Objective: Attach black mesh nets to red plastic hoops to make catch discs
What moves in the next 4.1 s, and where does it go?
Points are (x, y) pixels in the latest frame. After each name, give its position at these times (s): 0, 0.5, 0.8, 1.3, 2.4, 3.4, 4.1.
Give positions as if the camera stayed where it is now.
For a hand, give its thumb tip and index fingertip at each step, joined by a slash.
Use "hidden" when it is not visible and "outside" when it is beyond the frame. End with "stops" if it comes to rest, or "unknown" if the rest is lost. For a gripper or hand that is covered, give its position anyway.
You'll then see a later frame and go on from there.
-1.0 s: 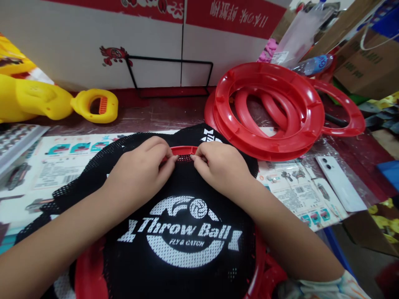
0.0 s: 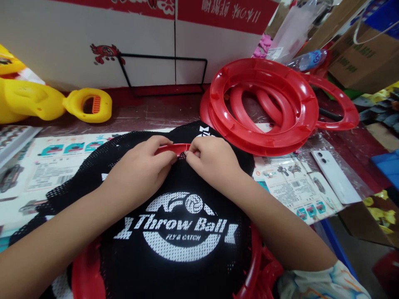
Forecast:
black mesh net with Throw Ball logo: (177, 226) (177, 228) (177, 228) (177, 227) (174, 236) (175, 233) (175, 230)
right hand: (191, 149)/(192, 155) (191, 148)/(196, 156) (190, 147)/(195, 155) (189, 147)/(194, 155) (208, 163)/(208, 163) (208, 160)/(209, 166) (206, 155)/(205, 160)

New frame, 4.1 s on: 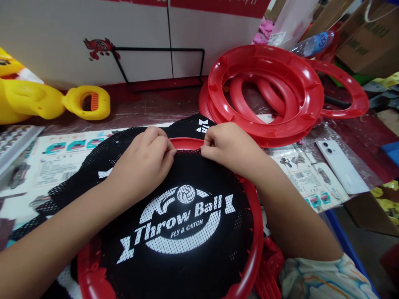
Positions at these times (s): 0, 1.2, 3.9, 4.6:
black mesh net with Throw Ball logo: (177, 221) (176, 224) hidden (78, 115)
red plastic hoop with pegs: (171, 228) (169, 229) hidden (50, 124)
red plastic cover hoop: (266, 91) (266, 91) (285, 72) (127, 136)
right hand: (206, 147)/(205, 152) (189, 146)/(191, 152) (267, 104)/(271, 89) (234, 83)/(227, 77)

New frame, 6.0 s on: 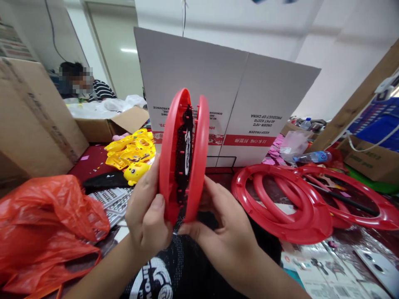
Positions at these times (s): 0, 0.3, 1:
red plastic cover hoop: (198, 159) (194, 159) (190, 162)
right hand: (178, 221)/(193, 167) (175, 223)/(188, 170) (173, 223)/(181, 173)

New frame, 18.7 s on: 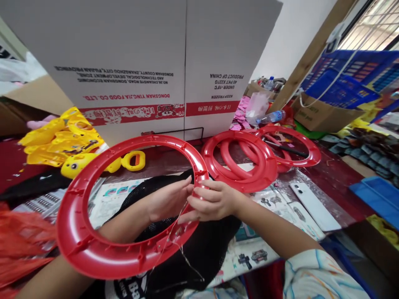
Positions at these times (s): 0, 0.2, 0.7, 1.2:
red plastic hoop half: (134, 203) (133, 207) (96, 225) (41, 265)
left hand: (195, 177)/(209, 191) (186, 214)/(204, 186) (173, 224)/(180, 180) (141, 182)/(160, 186)
right hand: (187, 218)/(182, 215) (191, 209)/(185, 209) (198, 204)/(181, 204) (140, 258)/(163, 251)

